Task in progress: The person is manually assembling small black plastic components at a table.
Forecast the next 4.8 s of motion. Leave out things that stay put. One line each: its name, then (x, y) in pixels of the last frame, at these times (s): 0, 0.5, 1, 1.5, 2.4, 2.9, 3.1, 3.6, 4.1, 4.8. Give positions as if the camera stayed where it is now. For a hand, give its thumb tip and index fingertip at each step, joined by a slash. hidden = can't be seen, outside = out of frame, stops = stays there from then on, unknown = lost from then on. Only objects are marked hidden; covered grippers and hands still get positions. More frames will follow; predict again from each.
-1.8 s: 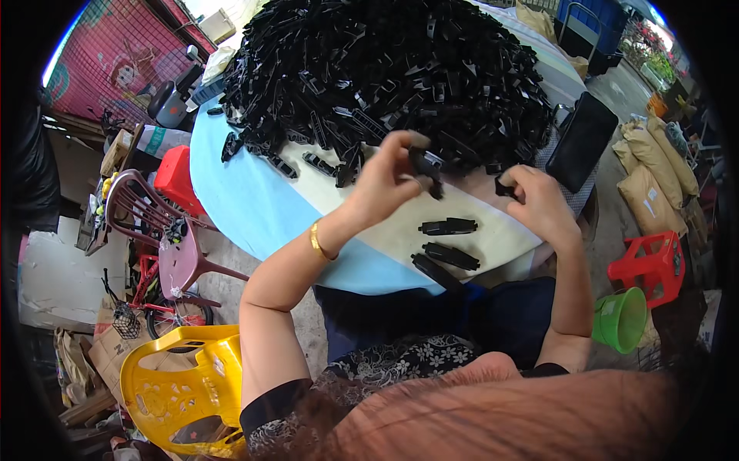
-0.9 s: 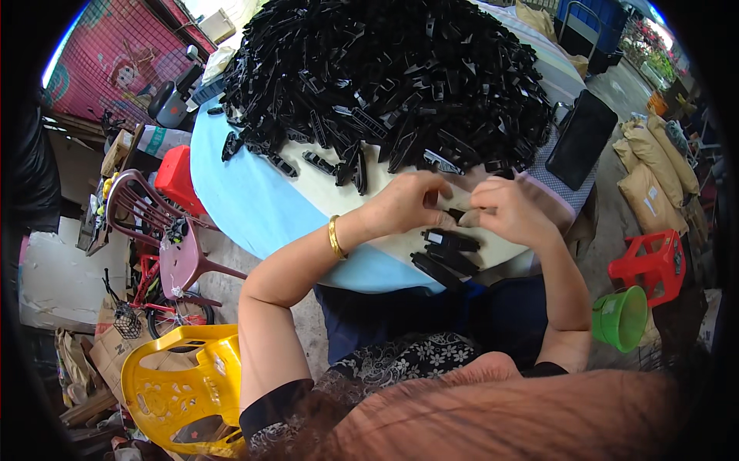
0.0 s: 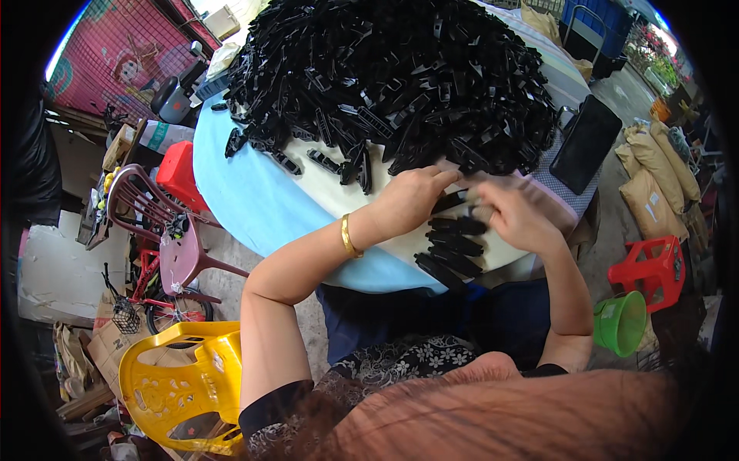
black plastic clip: (450, 201) (455, 215) (453, 215) (452, 240) stops
black plastic clip: hidden hidden hidden hidden (438, 208) (451, 210) (454, 209) (451, 236) stops
black plastic clip: hidden hidden hidden hidden hidden hidden hidden hidden (435, 192) (450, 220)
left hand: (431, 199)/(454, 181) (435, 218)/(449, 208) (438, 224)/(440, 213) (395, 163)/(392, 149) (425, 209)/(450, 199) (433, 218)/(433, 203) (434, 219)/(432, 208) (425, 192)/(425, 166) (420, 188)/(440, 172) (433, 213)/(435, 201)
right hand: (477, 211)/(472, 203) (506, 215)/(498, 205) (483, 223)/(475, 216) (437, 193)/(416, 177) (501, 219)/(497, 205) (494, 213)/(486, 205) (487, 215)/(480, 209) (484, 183)/(471, 171) (470, 192)/(467, 164) (478, 201)/(468, 192)

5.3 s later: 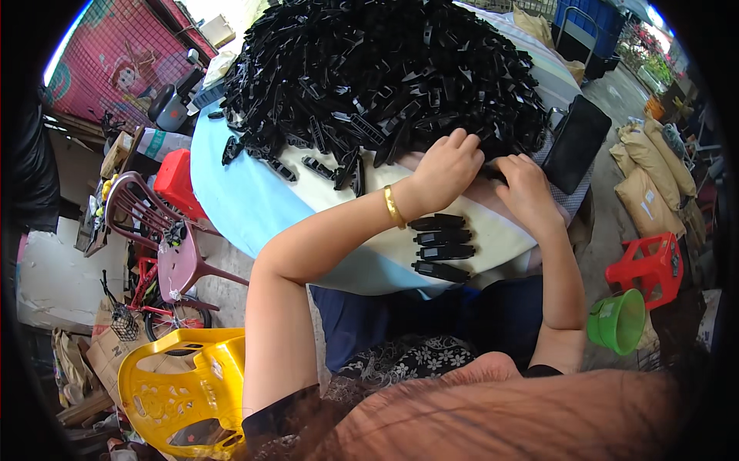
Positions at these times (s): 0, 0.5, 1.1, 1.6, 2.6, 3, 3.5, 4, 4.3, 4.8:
black plastic clip: hidden (437, 199) (433, 205) (433, 235) stops
black plastic clip: hidden hidden hidden (401, 146) (430, 199) (430, 209) (431, 237) stops
black plastic clip: hidden hidden hidden hidden hidden hidden (416, 169) (420, 200) (433, 202) (437, 212)
left hand: (461, 179)/(468, 164) (430, 202)/(421, 184) (418, 215)/(419, 205) (402, 167)/(402, 131) (411, 206)/(412, 196) (423, 222)/(423, 206) (419, 189)/(422, 151) (408, 195)/(420, 182) (414, 204)/(420, 194) (424, 219)/(426, 200)
right hand: (499, 184)/(493, 164) (467, 207)/(458, 184) (459, 214)/(455, 205) (459, 177)/(450, 167) (473, 206)/(466, 200) (462, 202)/(452, 194) (469, 172)/(463, 155) (486, 201)/(479, 193) (466, 202)/(458, 192) (459, 211)/(451, 202)

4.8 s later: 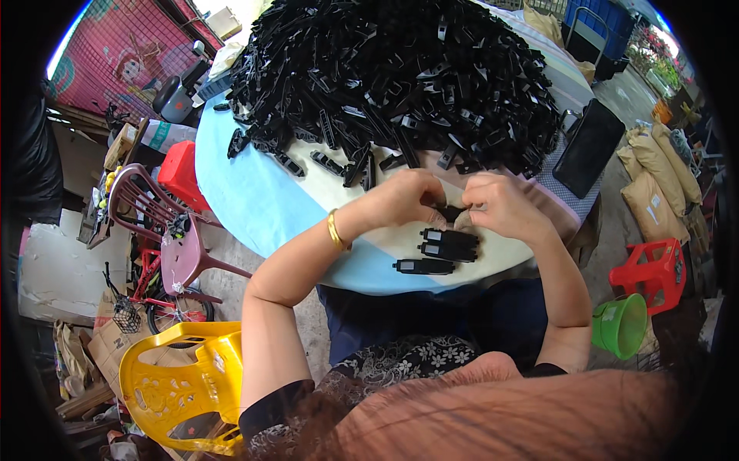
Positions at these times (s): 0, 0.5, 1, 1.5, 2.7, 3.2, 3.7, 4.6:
black plastic clip: (450, 213) (457, 236) stops
black plastic clip: hidden (439, 191) (437, 195) (448, 198) (445, 219) stops
black plastic clip: hidden hidden hidden hidden (420, 161) (448, 196) stops
left hand: (435, 219)/(438, 200) (424, 201)/(440, 184) (425, 202)/(429, 188) (427, 200)/(430, 189) (420, 174)/(419, 150) (431, 203)/(429, 188) stops
right hand: (470, 212)/(463, 203) (486, 185)/(473, 178) (467, 197)/(453, 182) (484, 197)/(478, 191) (468, 167)/(455, 155) (485, 201)/(471, 187) (479, 201)/(463, 186) (502, 191)/(492, 184)

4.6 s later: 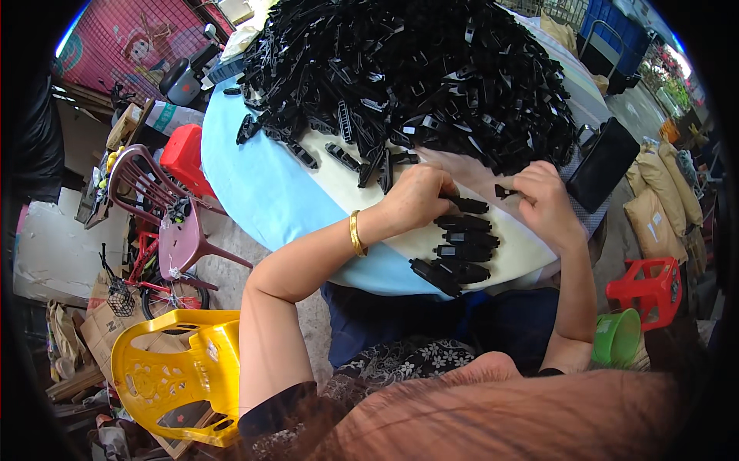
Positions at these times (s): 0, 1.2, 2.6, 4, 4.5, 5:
black plastic clip: (465, 204) (472, 258) stops
black plastic clip: hidden (469, 195) (462, 212) (464, 239) stops
black plastic clip: hidden hidden hidden (378, 172) (450, 197) (457, 201)
left hand: (448, 208)/(448, 194) (436, 202)/(451, 192) (454, 228)/(448, 211) (362, 162)/(386, 154) (440, 206)/(438, 194) (441, 208)/(442, 195)
right hand: (519, 200)/(509, 191) (489, 192)/(488, 168) (495, 229)/(487, 212) (474, 207)/(471, 191) (479, 197)/(471, 187) (481, 199)/(474, 196)

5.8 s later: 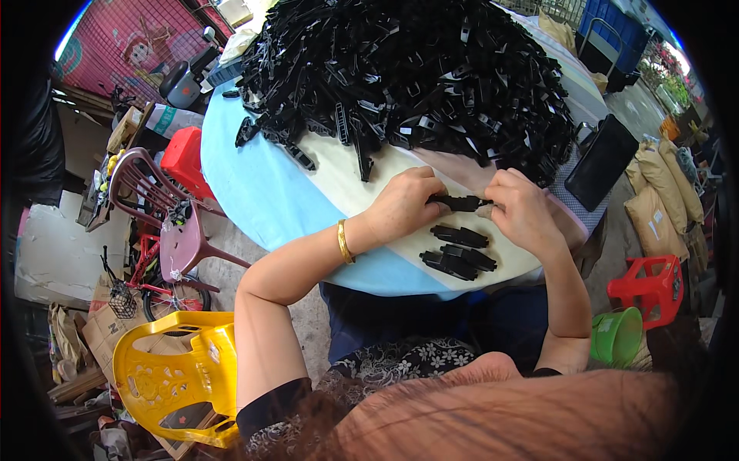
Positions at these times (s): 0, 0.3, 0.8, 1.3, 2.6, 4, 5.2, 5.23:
black plastic clip: (457, 203) (460, 206) (467, 265) stops
black plastic clip: hidden hidden (388, 158) (460, 196) (458, 254) stops
black plastic clip: hidden hidden hidden hidden hidden (451, 190) (440, 240) (440, 240)
left hand: (440, 211)/(437, 199) (444, 215)/(446, 200) (388, 157)/(376, 117) (437, 196)/(442, 176) (428, 168)/(441, 144) (440, 186)/(436, 176) (436, 209)/(438, 197) (436, 209)/(437, 197)
right hand: (491, 207)/(485, 200) (479, 209)/(472, 204) (487, 171)/(475, 154) (478, 163)/(474, 145) (471, 167)/(469, 158) (476, 204)/(469, 188) (471, 200)/(460, 194) (470, 201)/(460, 195)

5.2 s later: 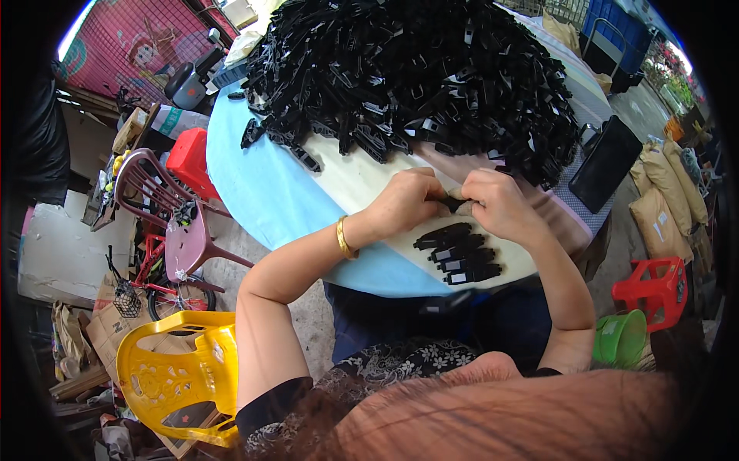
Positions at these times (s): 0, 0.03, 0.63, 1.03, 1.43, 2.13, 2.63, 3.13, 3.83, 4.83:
black plastic clip: (451, 204) (452, 204) (460, 230) stops
black plastic clip: hidden hidden (410, 161) (441, 190) (450, 206) (463, 204) (464, 207) (461, 218) stops
black plastic clip: hidden hidden hidden (449, 173) (449, 173) (449, 173) (449, 173) (456, 181) (454, 197) (458, 218)
left hand: (438, 212)/(440, 200) (438, 212)/(440, 199) (412, 178)/(401, 149) (425, 193)/(439, 179) (434, 211)/(438, 193) (443, 210)/(449, 194) (451, 214)/(452, 201) (433, 185)/(441, 176) (442, 207)/(444, 194) (371, 157)/(383, 139)
right hand: (473, 202)/(462, 197) (473, 203)/(463, 197) (515, 182)/(508, 170) (509, 186)/(502, 171) (511, 201)/(501, 186) (506, 203)/(502, 194) (490, 204)/(482, 197) (518, 166)/(512, 141) (482, 206)/(484, 189) (510, 172)/(497, 158)

